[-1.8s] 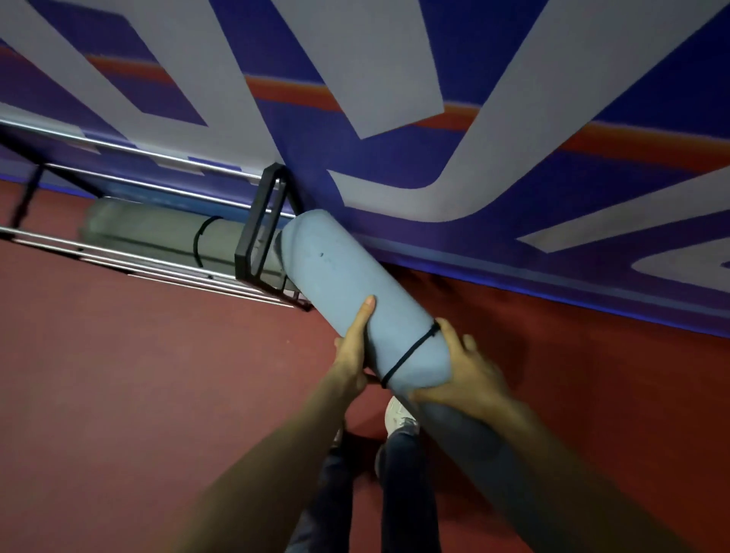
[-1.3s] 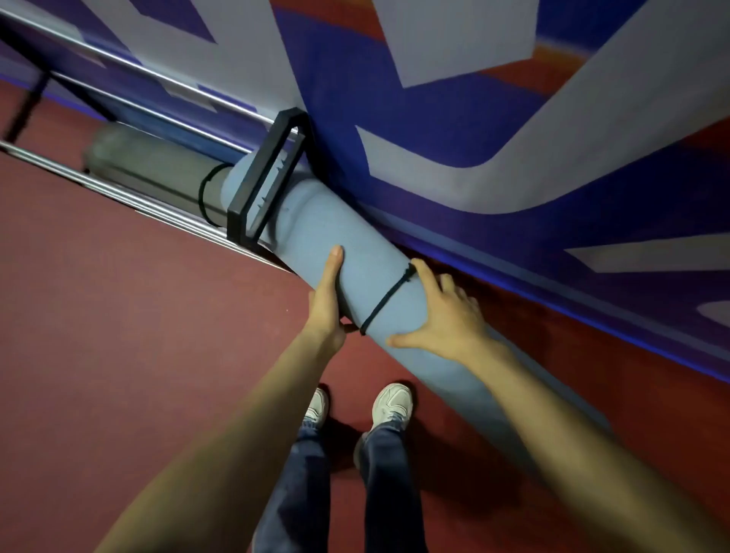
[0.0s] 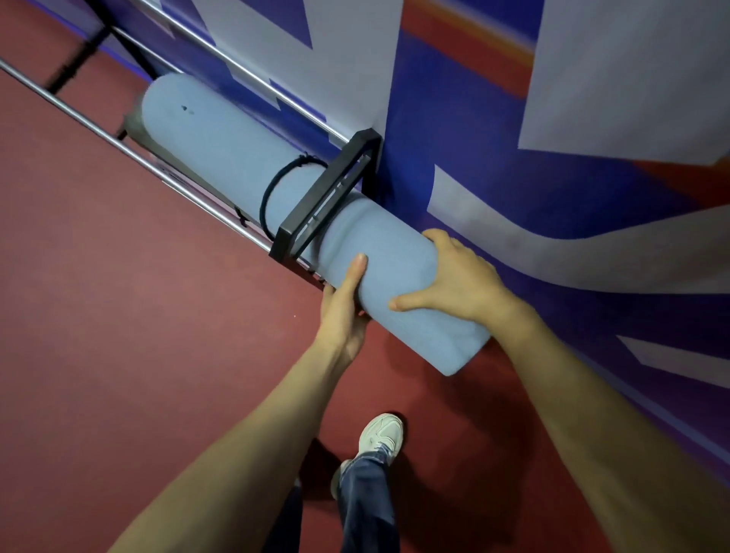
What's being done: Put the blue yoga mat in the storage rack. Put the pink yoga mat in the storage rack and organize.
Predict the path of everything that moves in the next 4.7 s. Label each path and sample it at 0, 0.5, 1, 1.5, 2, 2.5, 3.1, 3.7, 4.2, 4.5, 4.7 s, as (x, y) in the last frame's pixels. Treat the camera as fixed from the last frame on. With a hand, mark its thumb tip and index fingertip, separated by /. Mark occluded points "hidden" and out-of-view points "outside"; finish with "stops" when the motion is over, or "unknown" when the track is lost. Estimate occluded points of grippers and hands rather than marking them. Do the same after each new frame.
blue rolled yoga mat: (292, 198) (273, 191) (239, 162) (227, 153) (231, 143) stops
left hand: (367, 256)/(365, 258) (372, 262)/(376, 269) (367, 253)/(367, 253) (349, 254)/(356, 259) (267, 387)/(266, 364) unknown
right hand: (386, 304)/(420, 234) (402, 273)/(443, 242) (380, 232)/(388, 245) (364, 229)/(367, 237) (347, 405)/(387, 342) unknown

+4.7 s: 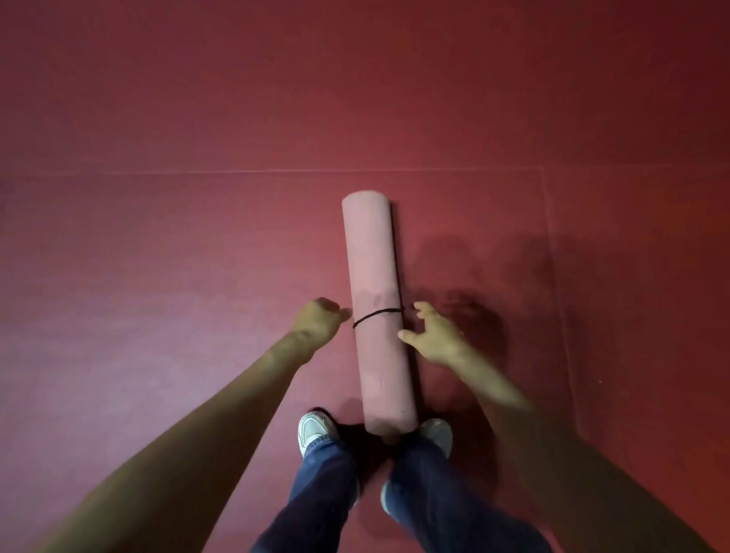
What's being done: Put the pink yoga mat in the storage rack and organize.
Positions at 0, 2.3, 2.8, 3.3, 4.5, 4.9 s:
pink rolled yoga mat: (379, 315) outside outside outside outside outside

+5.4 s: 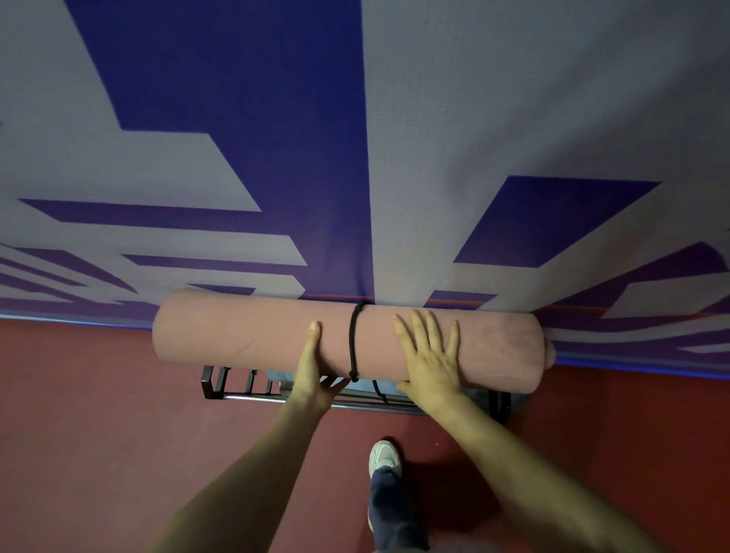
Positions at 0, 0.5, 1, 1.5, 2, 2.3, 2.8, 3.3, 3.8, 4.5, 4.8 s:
left hand: (322, 324)/(329, 340) (326, 353)/(314, 365) (233, 503)/(236, 467) outside outside outside (275, 448)/(285, 453) (330, 379)/(335, 378) (324, 364)/(328, 361) (314, 370)/(326, 358) (302, 377)/(312, 362)
right hand: (402, 411)/(403, 329) (405, 380)/(412, 316) outside/(431, 496) outside outside outside (344, 444)/(352, 415) (367, 409)/(373, 382) (395, 401)/(387, 360) (392, 402)/(397, 360) (381, 402)/(386, 360)

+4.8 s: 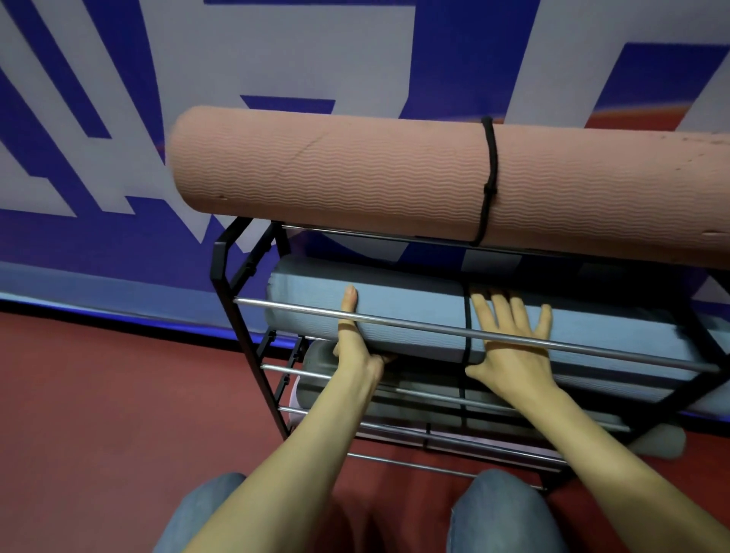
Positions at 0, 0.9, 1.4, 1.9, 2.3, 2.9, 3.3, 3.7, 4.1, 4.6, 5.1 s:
blue rolled yoga mat: (468, 320) (447, 320) (423, 315) (408, 309) (415, 312) (428, 309) (434, 314) (430, 314) (435, 314) stops
left hand: (366, 282)/(364, 315) (342, 288)/(346, 313) (321, 290)/(344, 305) (313, 287)/(338, 297) (317, 294)/(333, 306) (329, 292)/(347, 304) (333, 298)/(353, 311) (337, 305)/(342, 317) (325, 299)/(338, 312) (330, 299)/(347, 312) (378, 393)/(376, 387)
right hand: (472, 388)/(481, 309) (451, 387)/(461, 307) (418, 351)/(427, 278) (454, 344)/(444, 281) (459, 349)/(451, 281) (464, 345)/(462, 281) (452, 358)/(467, 289) (448, 363)/(447, 306) (464, 375)/(481, 305) (462, 374)/(480, 303) (411, 423)/(401, 408)

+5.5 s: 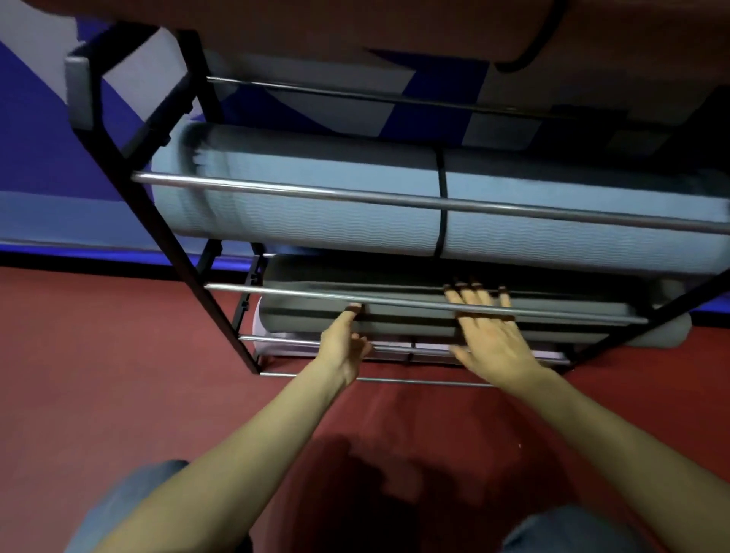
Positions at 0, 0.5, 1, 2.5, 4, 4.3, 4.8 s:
gray-green rolled yoga mat: (451, 314) (457, 302) (442, 299) (412, 294) stops
lilac rolled yoga mat: (412, 351) (412, 351) (412, 351) (412, 351) (418, 342) (400, 341) (389, 338)
left hand: (361, 308)/(365, 311) (373, 272)/(374, 296) (349, 268)/(344, 291) (321, 259)/(337, 264) (358, 319)/(353, 324) (339, 324)/(346, 325) (335, 310)/(337, 309)
right hand: (454, 359)/(451, 294) (480, 337)/(477, 281) (461, 342)/(467, 276) (436, 316)/(429, 260) (450, 361)/(472, 351) (439, 379)/(453, 348) (427, 348)/(437, 341)

